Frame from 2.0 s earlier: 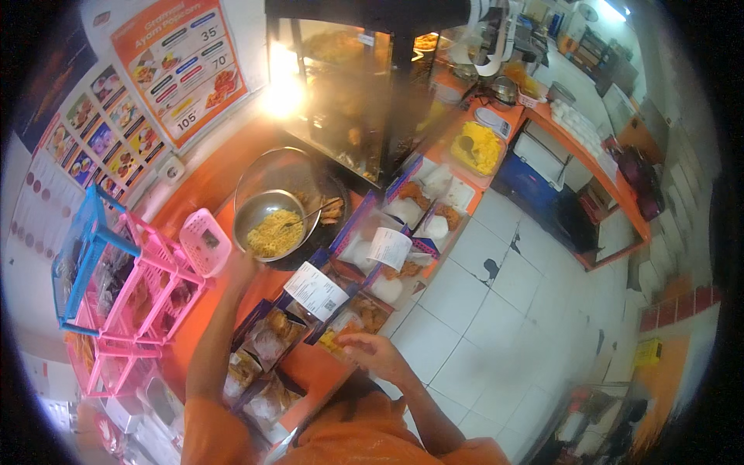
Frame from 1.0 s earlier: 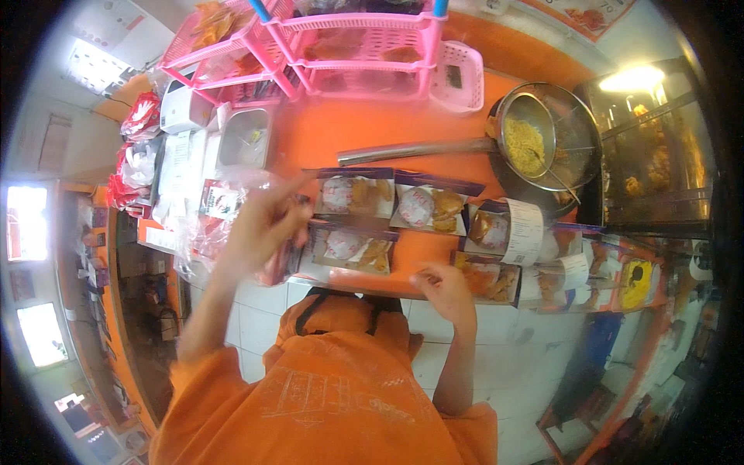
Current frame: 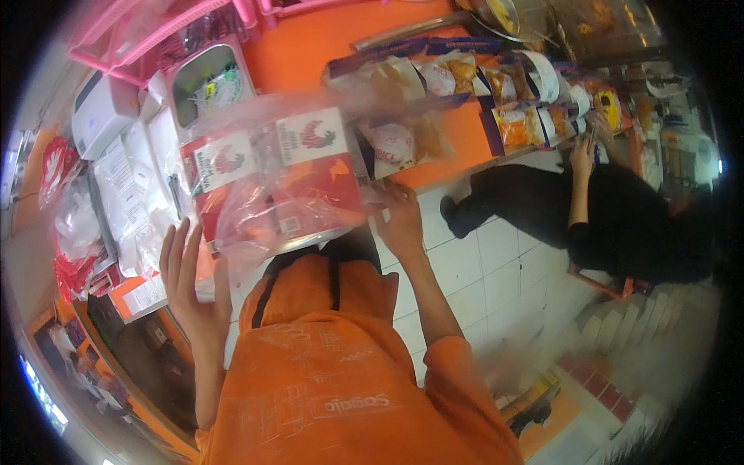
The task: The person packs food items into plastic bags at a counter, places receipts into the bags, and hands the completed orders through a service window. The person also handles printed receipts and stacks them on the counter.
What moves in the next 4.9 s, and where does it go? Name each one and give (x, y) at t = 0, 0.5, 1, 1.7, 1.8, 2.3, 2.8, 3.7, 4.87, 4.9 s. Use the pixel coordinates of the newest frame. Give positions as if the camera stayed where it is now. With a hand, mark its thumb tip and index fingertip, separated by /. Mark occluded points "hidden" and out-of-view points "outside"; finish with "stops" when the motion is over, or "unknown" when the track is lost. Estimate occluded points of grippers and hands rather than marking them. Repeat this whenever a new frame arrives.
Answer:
blue Mang Katsu meal box: (405, 142) (405, 142) (405, 142) (405, 142) (405, 142) (402, 137) (429, 144) (444, 130) stops
white printed receipt: (367, 186) (363, 167) (354, 160) (356, 160) (358, 168) (359, 165) (362, 162) (367, 171) stops
left hand: (219, 261)/(198, 227) (380, 243)/(378, 201) (381, 249)/(378, 222) (383, 247)/(377, 217) (387, 248)/(379, 211) (373, 201)/(362, 181) (379, 197)/(373, 173) unknown
right hand: (375, 205)/(378, 187) (395, 195)/(401, 173) (348, 209)/(351, 182) (356, 205)/(358, 177) (398, 193)/(396, 179) (453, 145)/(451, 140) (469, 159)/(473, 164) unknown

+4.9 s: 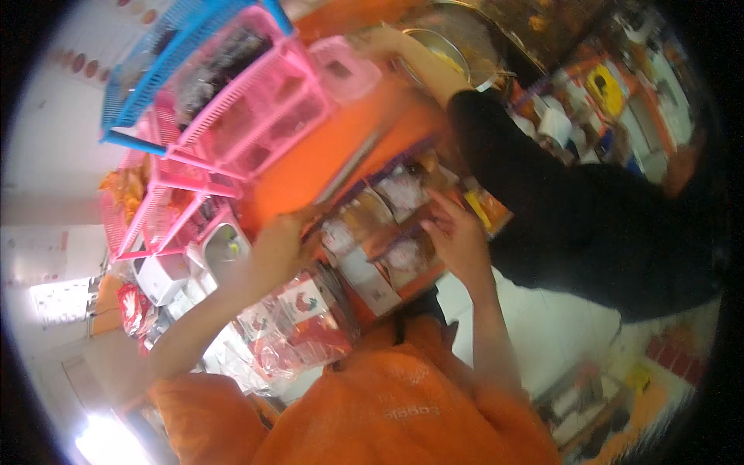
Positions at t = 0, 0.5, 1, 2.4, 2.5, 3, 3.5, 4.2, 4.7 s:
blue Mang Katsu meal box: (407, 256) (407, 256) (407, 256) (411, 255) (422, 250) (428, 242) (430, 245) (422, 245) (459, 247)
left hand: (310, 226)/(320, 198) (128, 49)/(133, 32) (158, 170)/(168, 151) (374, 267)/(362, 246) (374, 273)/(368, 253) (393, 272)/(393, 254) (397, 276)/(390, 254) (414, 261)/(390, 235) (240, 370)/(212, 375)
right hand: (427, 225)/(432, 197) (395, 288)/(387, 259) (440, 326)/(433, 295) (445, 213)/(450, 204) (457, 215)/(460, 209) (488, 213)/(465, 218) (470, 218)/(469, 219) (436, 260)/(419, 211) (458, 255)/(457, 214)

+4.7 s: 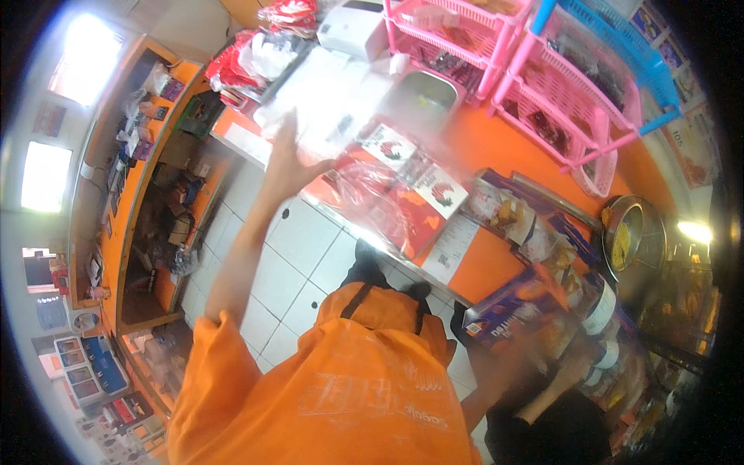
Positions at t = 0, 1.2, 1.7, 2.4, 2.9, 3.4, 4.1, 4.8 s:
blue Mang Katsu meal box: (511, 314) (372, 168) (362, 149) stops
blue Mang Katsu meal box: (498, 207) (498, 207) (498, 207) (480, 225) (475, 266) (472, 278) (490, 289) (484, 300)
white printed receipt: (451, 248) hidden hidden (468, 239) (471, 230) (505, 224) stops
clear plastic bag with red boxes: (393, 192) (378, 156) (403, 191) stops
left hand: (324, 141)/(306, 109) (354, 183)/(374, 138) (389, 192)/(412, 175) (447, 266)/(459, 247) (422, 272)/(432, 253) (446, 252)/(453, 218) (464, 244)/(485, 234) (436, 282)/(457, 279)
right hand: (502, 316)/(531, 300) (396, 203)/(420, 172) (453, 268)/(474, 271) (473, 263)/(474, 256) (470, 303)/(472, 296) (468, 314)/(488, 305) (512, 324)/(525, 316) (500, 322)/(503, 322)

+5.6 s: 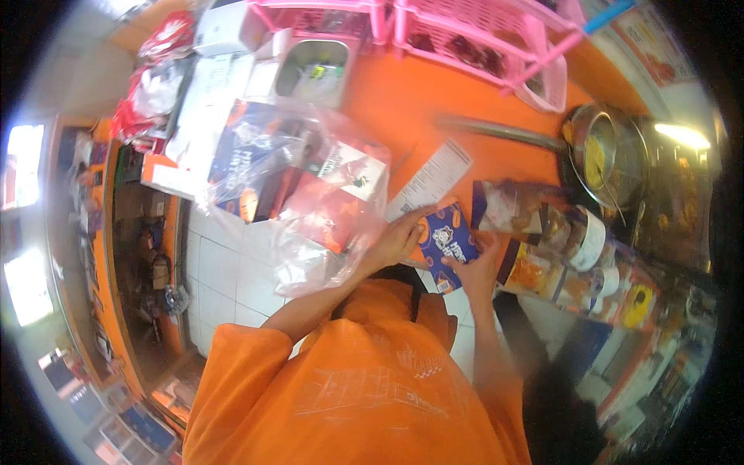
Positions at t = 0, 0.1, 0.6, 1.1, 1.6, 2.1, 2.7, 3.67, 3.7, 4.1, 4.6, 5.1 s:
blue Mang Katsu meal box: (448, 244) (448, 245) (432, 249) (501, 201) (316, 196) (315, 183) stops
blue Mang Katsu meal box: (509, 209) (509, 209) (509, 209) (509, 209) (509, 209) (509, 209) (473, 211) (455, 211) (454, 212) (443, 218) (450, 229) (448, 225)
clear plastic bag with red boxes: (305, 192) (305, 192) (305, 192) (292, 182) (196, 165) (276, 179) (298, 190) stops
left hand: (420, 228)/(430, 208) (421, 227)/(433, 210) (425, 221)/(438, 204) (259, 141)/(248, 127) (148, 202)/(154, 156) (249, 222)/(258, 175) (290, 207)/(292, 172) (413, 186)/(413, 159) (411, 187)/(418, 165) (394, 208)/(399, 191) (393, 229)/(393, 213) (419, 235)/(405, 207)
right hand: (445, 257)/(487, 232) (443, 260)/(484, 242) (431, 250)/(453, 233) (500, 280)/(493, 222) (336, 199)/(379, 155) (338, 195)/(357, 185) (416, 250)/(436, 226) (496, 224)/(496, 226) (495, 227)/(494, 233) (473, 226)/(461, 210) (480, 231)/(497, 222) (466, 242)/(490, 222)

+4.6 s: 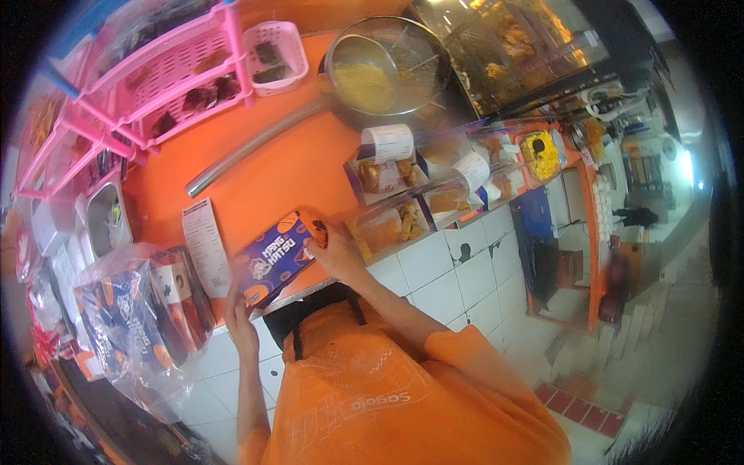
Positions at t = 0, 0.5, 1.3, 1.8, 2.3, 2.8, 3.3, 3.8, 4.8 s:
blue Mang Katsu meal box: (277, 258) (276, 254) (283, 216) (82, 362) (115, 326) (88, 324) stops
white printed receipt: (206, 246) (206, 246) (206, 246) (206, 246) (206, 246) (212, 226) (132, 353) (112, 342) (117, 335)
clear plastic bag with red boxes: (142, 331) (142, 331) (128, 325) (81, 348) (100, 335) (134, 316) (93, 338) (103, 339) (138, 321)
left hand: (237, 293)/(235, 278) (266, 279)/(240, 265) (126, 353)/(115, 346) (53, 372)/(49, 328) (94, 413)/(66, 339) (119, 370)/(93, 338) (67, 381)/(47, 363) (101, 380)/(53, 352) (128, 353)/(85, 321)
right hand: (306, 236)/(319, 214) (308, 252)/(313, 219) (314, 240)/(329, 201) (106, 362)/(100, 305) (120, 314)/(139, 288) (211, 216)/(227, 208) (135, 357)/(129, 312) (131, 360)/(100, 317) (139, 307)/(133, 277)

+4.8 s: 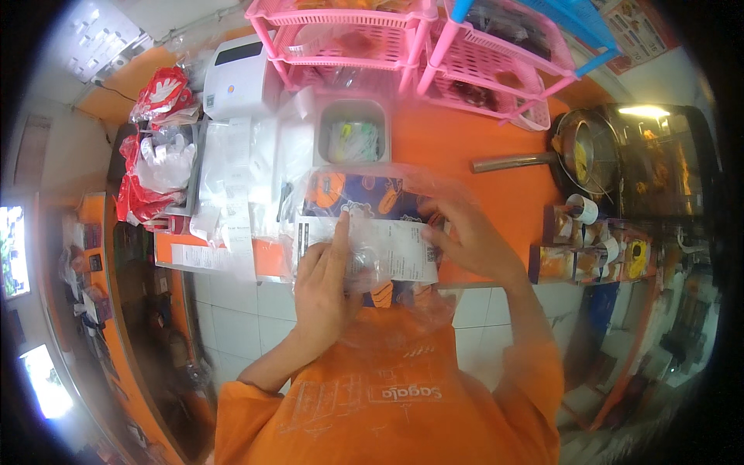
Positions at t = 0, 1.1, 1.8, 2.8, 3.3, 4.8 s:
blue Mang Katsu meal box: (355, 207) (355, 207) (355, 207) (355, 207) hidden (281, 244)
white printed receipt: (366, 249) (357, 258) (357, 258) (357, 258) hidden (354, 147)
clear plastic bag with red boxes: (372, 244) (364, 254) (357, 270) (388, 244) (387, 263) (341, 226)
left hand: (359, 271)/(343, 216) (422, 295)/(395, 213) (472, 313)/(466, 267) (415, 299)/(407, 252) (370, 281)/(369, 261) (221, 141)/(199, 151)
right hand: (423, 236)/(422, 206) (420, 285)/(424, 280) (406, 289)/(408, 271) (363, 314)/(351, 291) (399, 276)/(388, 255) (446, 192)/(410, 189)

